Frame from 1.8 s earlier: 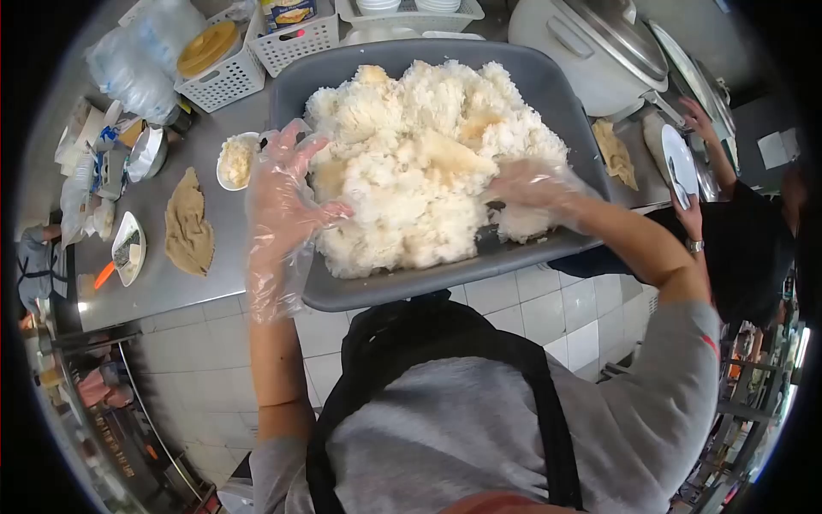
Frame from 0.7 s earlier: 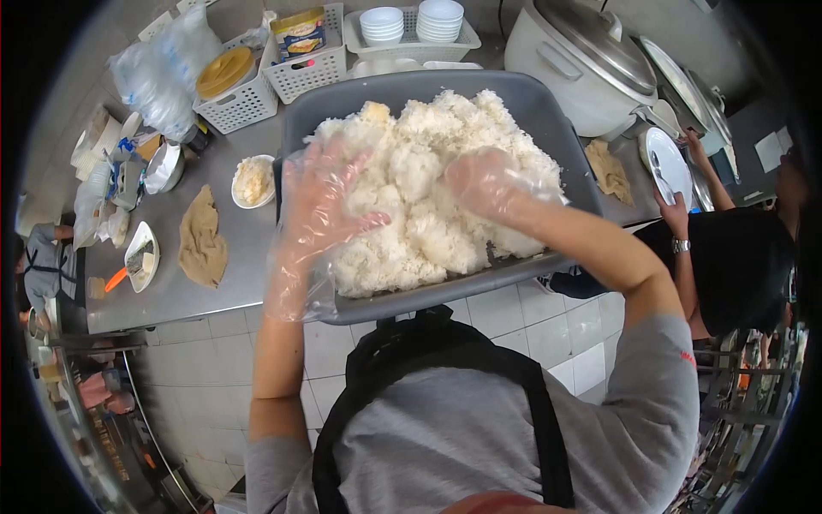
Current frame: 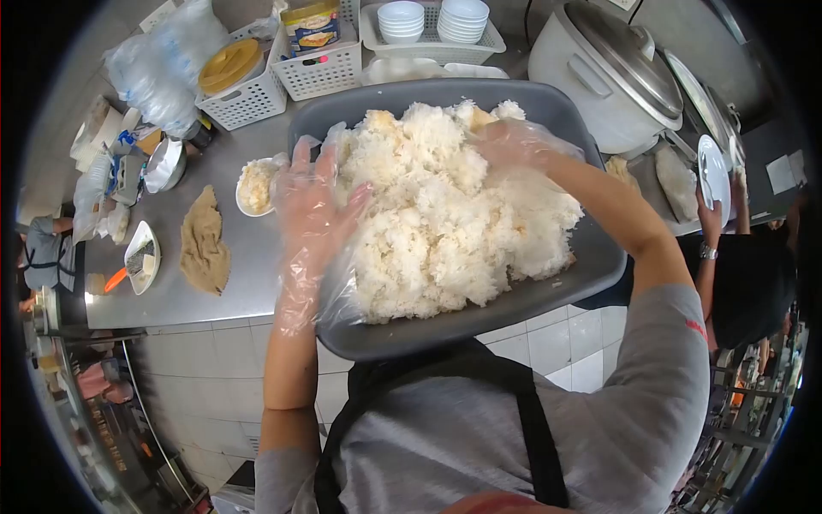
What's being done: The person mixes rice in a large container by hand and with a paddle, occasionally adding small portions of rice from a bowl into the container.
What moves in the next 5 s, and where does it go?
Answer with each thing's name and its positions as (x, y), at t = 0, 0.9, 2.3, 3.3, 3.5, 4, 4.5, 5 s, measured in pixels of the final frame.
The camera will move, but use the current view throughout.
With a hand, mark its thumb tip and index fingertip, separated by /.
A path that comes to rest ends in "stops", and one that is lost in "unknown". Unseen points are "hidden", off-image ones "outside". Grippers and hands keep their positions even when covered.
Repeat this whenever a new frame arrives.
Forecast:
white plastic rice paddle: hidden hidden (432, 162) (526, 152) (525, 164) (550, 197) (566, 214) (561, 248)
left hand: (359, 189)/(328, 146) (351, 223)/(323, 162) (357, 196)/(325, 153) (315, 199)/(298, 149) (314, 198)/(298, 149) (316, 201)/(302, 151) stops
right hand: (476, 157)/(482, 149) (574, 197)/(584, 200) (460, 169)/(489, 163) (564, 158)/(561, 147) (560, 160)/(563, 152) (589, 215)/(585, 207) (602, 225)/(602, 218) (575, 262)/(580, 257)

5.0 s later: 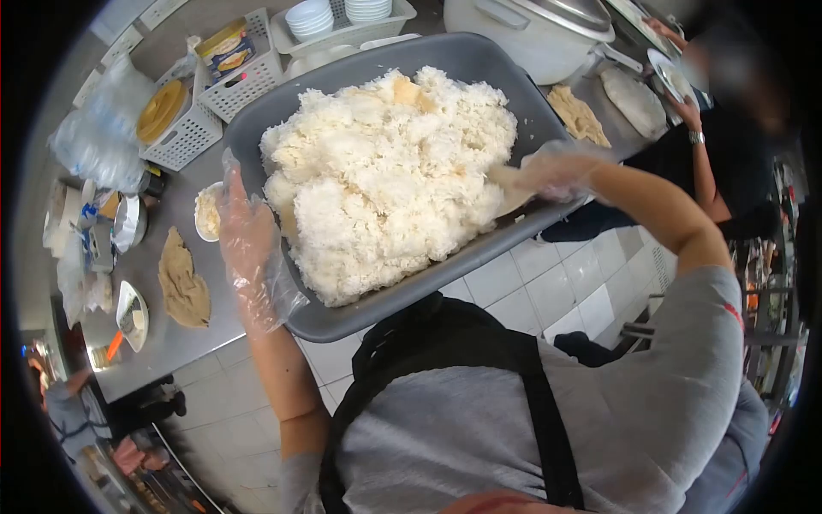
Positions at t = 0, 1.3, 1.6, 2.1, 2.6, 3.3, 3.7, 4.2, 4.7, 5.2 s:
white plastic rice paddle: (516, 184) (473, 61) (481, 68) (413, 59) (462, 126) (413, 116) (359, 50) (406, 49) (417, 149) (440, 165)
left hand: (257, 206)/(235, 168) (256, 204)/(231, 168) (253, 205)/(232, 169) (258, 209)/(230, 172) (260, 210)/(217, 204) (268, 227)/(229, 225) (255, 224)/(245, 188) (272, 219)/(244, 192) (271, 229)/(248, 191) (284, 221)/(247, 191)
right hand: (534, 193)/(539, 188) (514, 25)/(503, 17) (478, 7)/outside outside (445, 128)/(452, 127) (394, 92)/(391, 85) outside outside (383, 58)/(387, 72) (437, 100)/(416, 98)

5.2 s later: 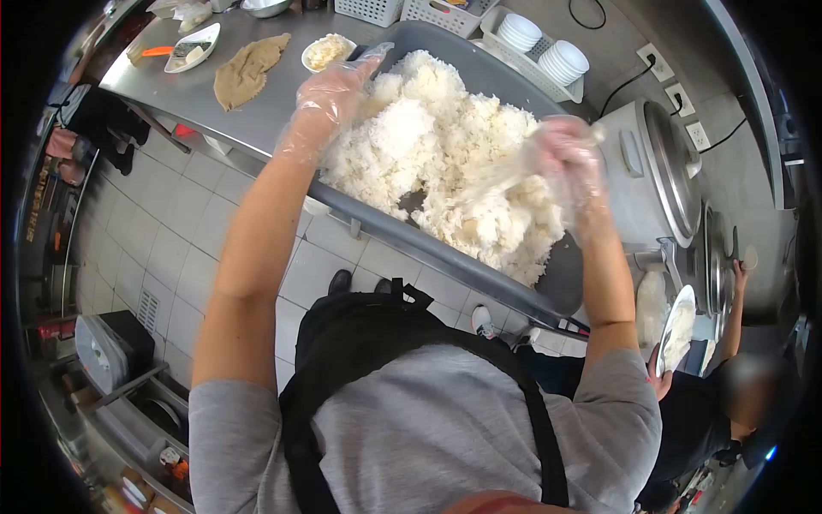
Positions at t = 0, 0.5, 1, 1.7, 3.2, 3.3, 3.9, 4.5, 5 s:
white plastic rice paddle: (507, 173) (413, 113) (472, 35) (385, 100) (569, 162) (583, 157) (576, 81) (435, 68) (505, 103)
left hand: (371, 100)/(375, 59) (360, 75)/(358, 52) (360, 79)/(355, 54) (363, 68)/(359, 51) (374, 78)/(366, 51) (371, 79)/(363, 50) (362, 80)/(360, 51) (364, 74)/(361, 52) (376, 65)/(381, 39)
right hand: (552, 131)/(538, 123) (402, 97)/(404, 86) outside (404, 43)/(399, 48) (601, 144)/(595, 140) (621, 137)/(618, 136) (611, 98)/(619, 99) (449, 76)/(479, 101) (489, 109)/(502, 129)

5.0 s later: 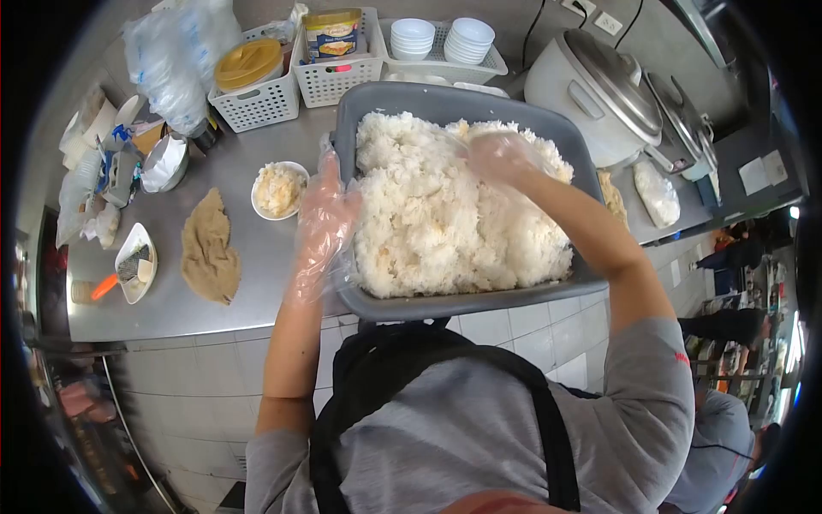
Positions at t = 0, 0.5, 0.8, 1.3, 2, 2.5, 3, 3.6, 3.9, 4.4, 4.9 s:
white plastic rice paddle: (473, 139) (390, 123) (424, 134) (449, 115) (393, 143) (566, 141) (506, 122) (546, 169) (533, 159) (548, 163) (587, 155)
right hand: (465, 155)/(482, 163) (427, 126)/(437, 122) (436, 139)/(449, 126) (463, 122)/(476, 124) (429, 158)/(434, 156) (573, 158)/(576, 150) (522, 136)/(528, 128) (544, 171)/(554, 175) (548, 167)/(551, 162) (538, 136)/(540, 133) (459, 128)/(451, 123)

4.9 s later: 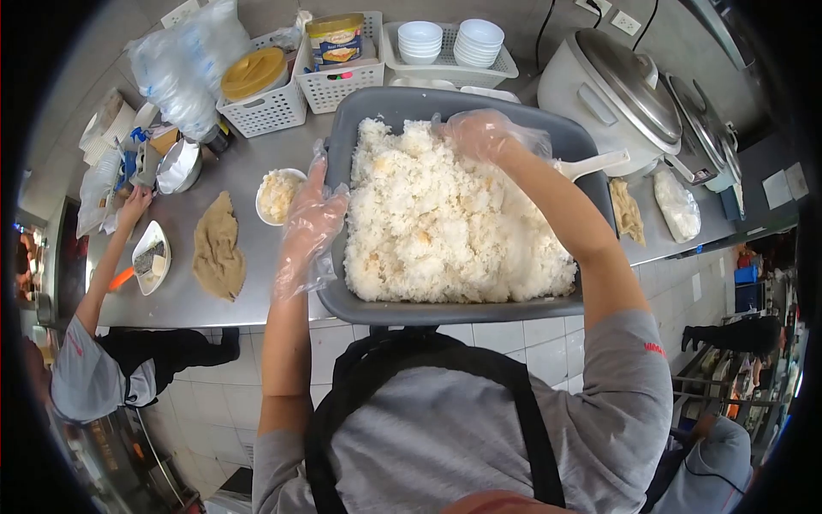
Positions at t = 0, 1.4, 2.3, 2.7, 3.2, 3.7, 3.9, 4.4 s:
left hand: (342, 196)/(319, 163) (467, 189)/(452, 168) (414, 129)/(419, 115) (287, 183)/(283, 157) (309, 197)/(306, 175) (298, 189)/(301, 173) (303, 171)/(302, 152) (377, 195)/(385, 174)
right hand: (459, 136)/(451, 130) (461, 170)/(461, 169) (444, 143)/(431, 107) (492, 152)/(478, 135) (519, 174)/(509, 160) (581, 182)/(573, 170) (596, 192)/(592, 181) (537, 183)/(535, 174)

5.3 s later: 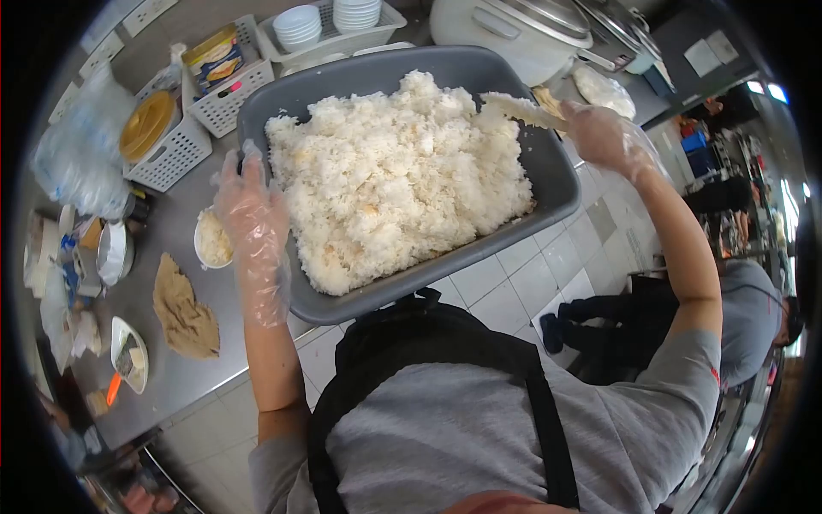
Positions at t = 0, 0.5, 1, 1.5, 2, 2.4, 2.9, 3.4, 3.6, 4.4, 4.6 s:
white plastic rice paddle: (533, 114) (483, 174) (506, 128) (508, 108) (509, 84) (510, 63) (454, 109) (491, 102) (487, 111) stops
left hand: (265, 190)/(253, 151) (271, 198)/(264, 156) (263, 196)/(255, 159) (378, 266)/(337, 195) (421, 213)/(380, 145) (408, 175)/(397, 127) (304, 196)/(300, 187) (429, 178)/(440, 164) (378, 173)/(381, 149) (358, 136)/(350, 129) (216, 183)/(206, 173)
right hand: (573, 125)/(570, 115) (528, 191)/(531, 183) (545, 134)/(558, 122) (472, 193)/(479, 189) (500, 177)/(501, 169) (557, 66)/(547, 61) (490, 103)/(496, 95) (459, 108)/(467, 100) (448, 145)/(442, 134) (420, 172)/(415, 160) (414, 173)/(415, 159)

